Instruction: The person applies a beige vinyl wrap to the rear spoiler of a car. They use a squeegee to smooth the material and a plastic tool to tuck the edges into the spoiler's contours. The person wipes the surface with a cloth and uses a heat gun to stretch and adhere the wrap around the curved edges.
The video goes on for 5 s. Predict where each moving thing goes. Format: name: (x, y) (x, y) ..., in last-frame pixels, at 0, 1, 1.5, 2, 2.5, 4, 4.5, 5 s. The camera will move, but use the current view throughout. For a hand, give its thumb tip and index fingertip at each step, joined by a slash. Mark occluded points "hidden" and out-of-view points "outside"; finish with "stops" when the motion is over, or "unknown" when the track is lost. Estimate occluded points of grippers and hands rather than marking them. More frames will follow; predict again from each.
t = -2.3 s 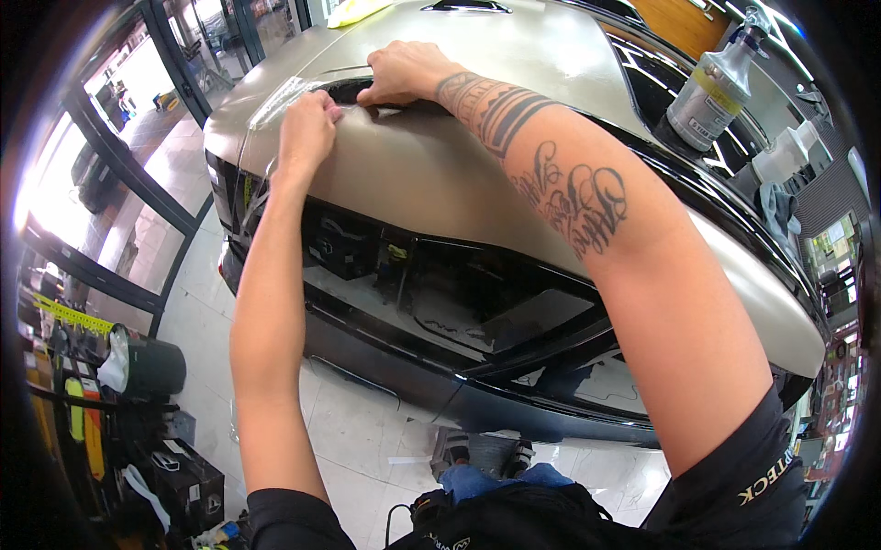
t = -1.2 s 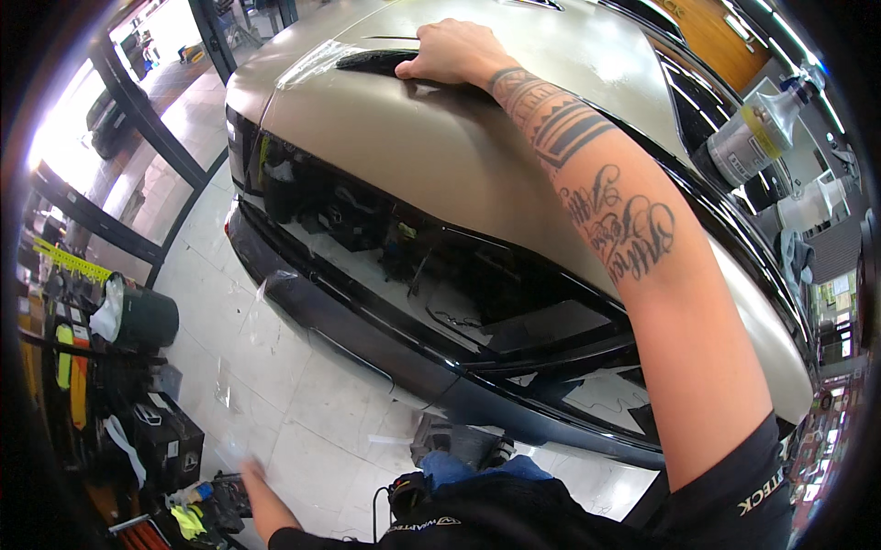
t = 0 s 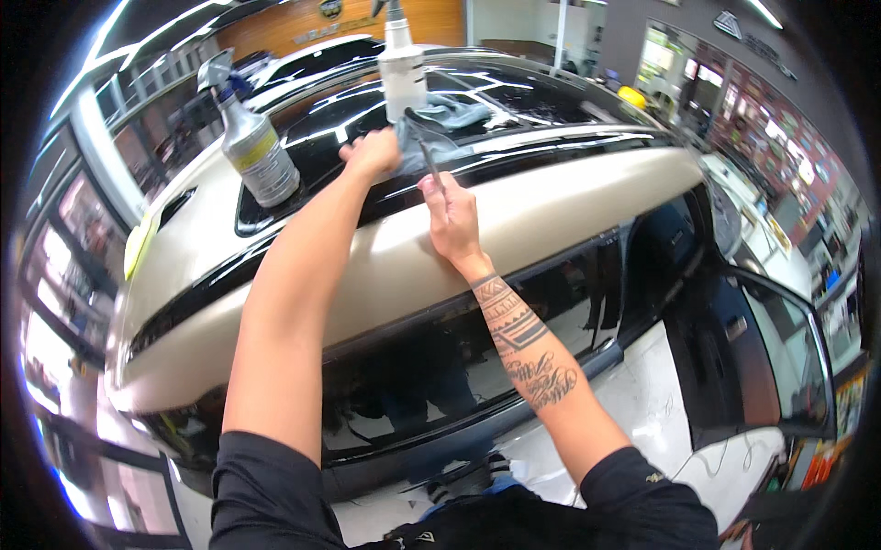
gray-blue microfiber cloth: (429, 131) (275, 337) (174, 368) (155, 405) (212, 331) (437, 537) (521, 476) (403, 504)
slim metal utility knife: (428, 158) (482, 152) (522, 159) (484, 150) (513, 153) (466, 463) hidden hidden
small black squeegee: hidden hidden hidden hidden hidden (431, 142) (431, 142) (401, 138)
left hand: (385, 143)/(369, 135) (264, 281)/(234, 285) (157, 342)/(153, 348) (102, 405)/(103, 408) (221, 280)/(215, 270) (454, 512)/(457, 509) outside/(520, 518) (352, 528)/(339, 520)
right hand: (415, 182)/(413, 189) (462, 173)/(444, 180) (500, 173)/(479, 176) (451, 176)/(437, 182) (490, 173)/(475, 179) (538, 447)/(496, 453) (606, 545)/(570, 525) (391, 166)/(397, 149)

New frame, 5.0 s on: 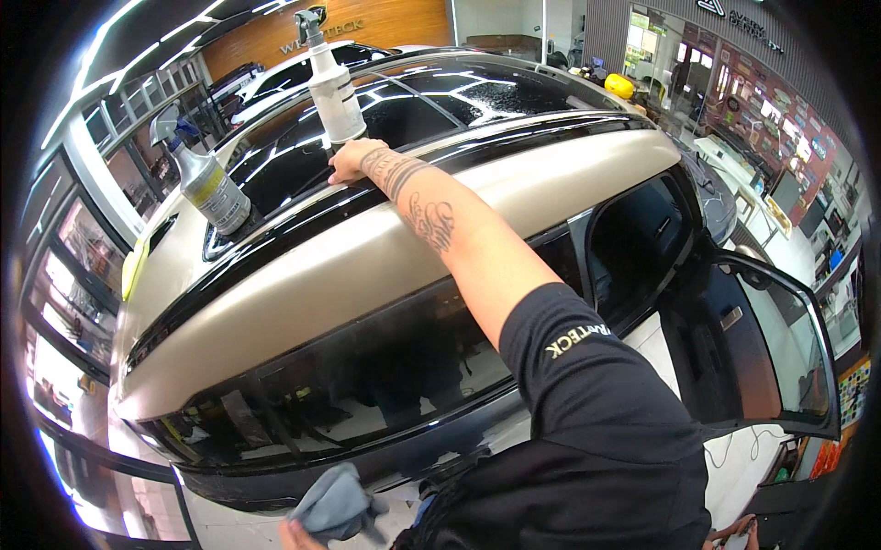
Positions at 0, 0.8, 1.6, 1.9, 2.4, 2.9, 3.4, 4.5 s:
gray-blue microfiber cloth: (337, 505) (278, 473) (227, 485) (298, 500) (378, 444) (322, 453) (317, 242) (286, 246)
small black squeegee: (337, 151) hidden (182, 353) (296, 434) hidden hidden hidden hidden
left hand: (300, 523)/(290, 515) (252, 456)/(238, 455) (256, 547)/(253, 522) (398, 523)/(400, 483) (365, 417)/(350, 416) (342, 420)/(335, 407) (253, 319)/(249, 309) (211, 345)/(199, 331)
right hand: (331, 180)/(339, 161) (314, 488)/(308, 471) (183, 345)/(179, 326) (284, 420)/(273, 391) (358, 427)/(358, 427) (361, 441)/(344, 363) (333, 209)/(309, 174) (296, 229)/(276, 240)

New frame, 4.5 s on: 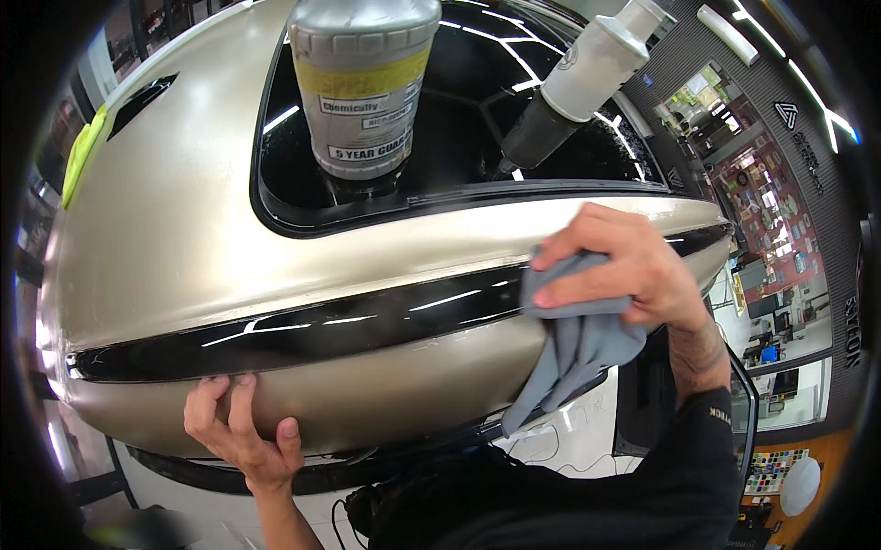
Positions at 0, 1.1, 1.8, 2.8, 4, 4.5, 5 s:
gray-blue microfiber cloth: (575, 330) (493, 348) (556, 335) (456, 346) (232, 408) (219, 432) (127, 378)
left hand: (286, 419)/(238, 375) (179, 425)/(150, 391) (170, 436)/(137, 398) (160, 445)/(125, 403) (139, 416)/(111, 385) (108, 407)/(83, 385) (107, 406)/(84, 387)
right hand: (583, 296)/(542, 297) (546, 270)/(491, 285) (631, 289)/(603, 286) (502, 353)/(434, 326) (175, 318)/(157, 314) (200, 324)/(134, 362) (83, 311)/(79, 308)

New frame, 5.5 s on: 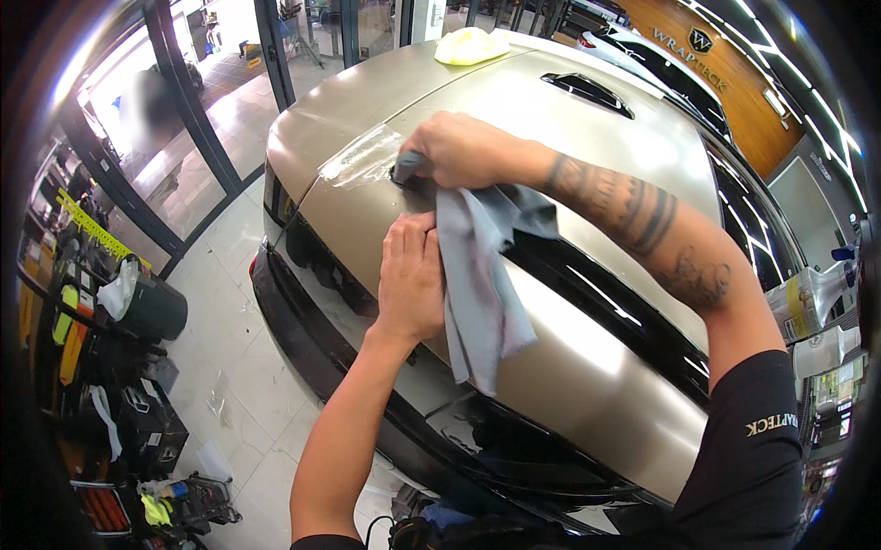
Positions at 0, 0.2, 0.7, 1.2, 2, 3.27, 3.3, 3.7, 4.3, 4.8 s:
gray-blue microfiber cloth: (475, 261) (437, 234) (511, 281) (467, 415) (434, 276) (354, 217) (352, 213) (399, 245) (657, 368) (753, 497)
left hand: (480, 277)/(444, 222) (480, 283)/(433, 213) (467, 263)/(457, 228) (422, 321)/(423, 214) (443, 236)/(470, 197) (388, 158)/(385, 157) (388, 159)/(386, 158) (439, 166)/(446, 155) (662, 356)/(669, 339) (771, 466)/(777, 466)
right hand: (431, 171)/(408, 170) (400, 147)/(393, 145) (524, 203)/(499, 193) (499, 318)/(526, 228) (617, 439)/(624, 412) (633, 442)/(630, 421) (633, 442)/(630, 422) (630, 448)/(634, 416) (596, 457)/(598, 436) (747, 531)/(748, 530)

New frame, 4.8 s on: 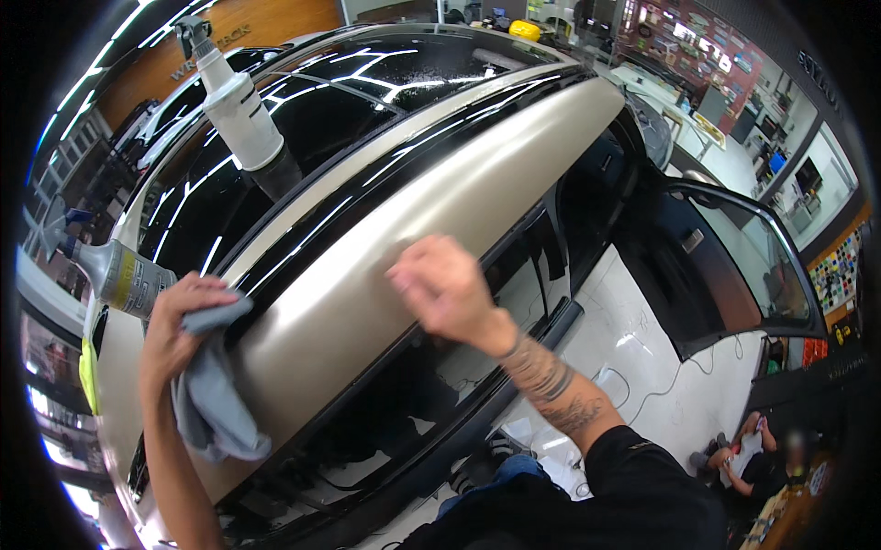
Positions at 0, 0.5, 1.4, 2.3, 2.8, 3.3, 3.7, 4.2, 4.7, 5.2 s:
gray-blue microfiber cloth: (213, 385) (363, 237) (497, 118) (581, 80) (621, 105) (584, 116) (625, 92) (626, 104) (631, 124) (570, 315)
left hand: (220, 321)/(232, 297) (392, 151)/(415, 139) (534, 61)/(532, 50) (492, 229)/(498, 217) (500, 246)/(511, 230) (484, 253)/(495, 233) (487, 253)/(490, 239) (492, 223)/(496, 205) (498, 215)/(495, 206) (452, 218)/(454, 211)
right hand: (399, 282)/(398, 278) (482, 176)/(485, 168) (491, 163)/(499, 129) (527, 127)/(499, 107) (603, 68)/(601, 62) (574, 75)/(564, 68) (621, 75)/(618, 67) (618, 74)/(618, 66) (620, 75)/(614, 62) (556, 264)/(556, 231)

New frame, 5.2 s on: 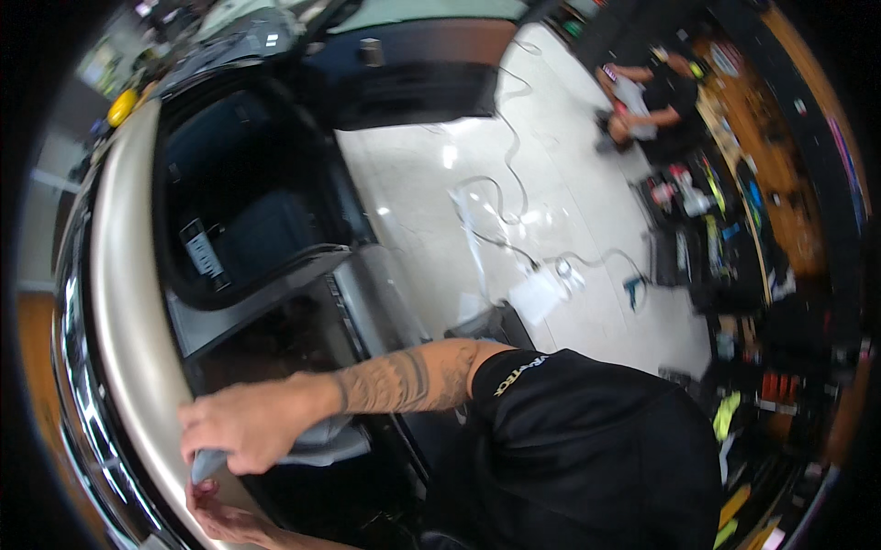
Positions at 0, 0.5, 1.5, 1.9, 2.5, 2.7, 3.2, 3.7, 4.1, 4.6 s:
gray-blue microfiber cloth: (303, 443) (435, 446) (500, 480) (503, 492) (642, 514) (632, 432) (630, 405) (627, 385) (625, 374) hidden
left hand: (200, 495)/(194, 471) (420, 486)/(423, 480) (500, 508)/(495, 506) (516, 522)/(501, 524) (626, 520)/(621, 522) (635, 425)/(626, 426) (642, 387)/(642, 387) (620, 359)/(613, 360) (624, 360)/(622, 366) (625, 358)/(623, 374)
right hand: (237, 464)/(200, 458) (456, 413)/(447, 401) (481, 474)/(467, 475) (497, 472)/(485, 474) (475, 429)/(465, 423) (503, 452)/(493, 453) (483, 493)/(479, 501) (448, 498)/(440, 515) (425, 492)/(403, 510) (408, 491)/(383, 509)

